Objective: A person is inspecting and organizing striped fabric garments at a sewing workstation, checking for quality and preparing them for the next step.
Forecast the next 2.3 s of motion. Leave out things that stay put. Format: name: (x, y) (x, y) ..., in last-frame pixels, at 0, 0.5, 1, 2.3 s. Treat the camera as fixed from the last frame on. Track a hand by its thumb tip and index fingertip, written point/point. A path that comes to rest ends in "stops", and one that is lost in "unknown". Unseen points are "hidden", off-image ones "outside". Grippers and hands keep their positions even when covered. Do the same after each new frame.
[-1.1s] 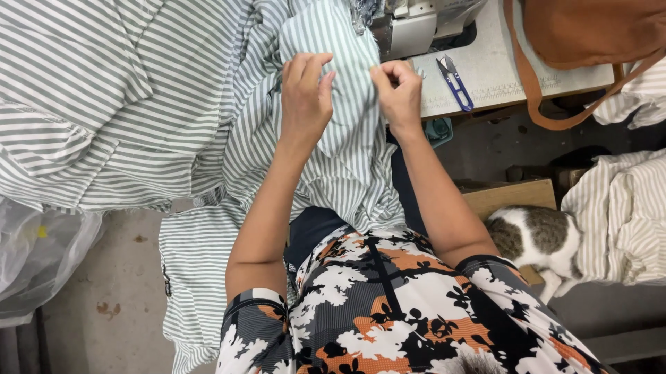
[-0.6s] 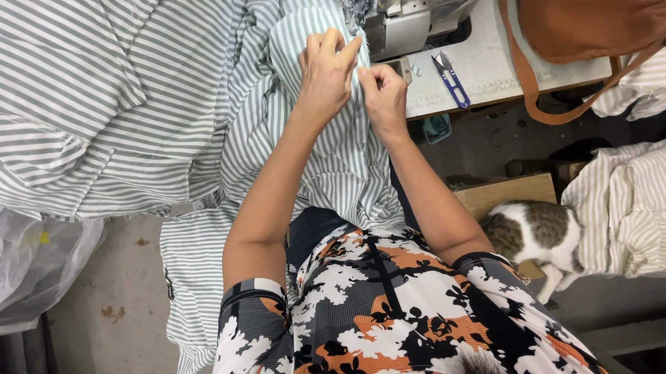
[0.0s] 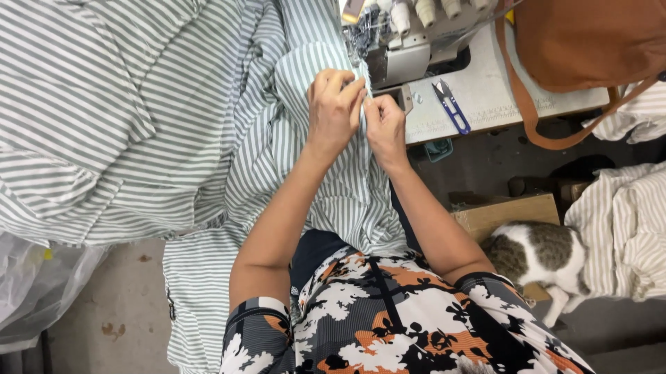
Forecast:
left hand: (363, 88)/(363, 80) (357, 86)/(361, 72) (342, 92)/(359, 77) (344, 90)/(361, 77)

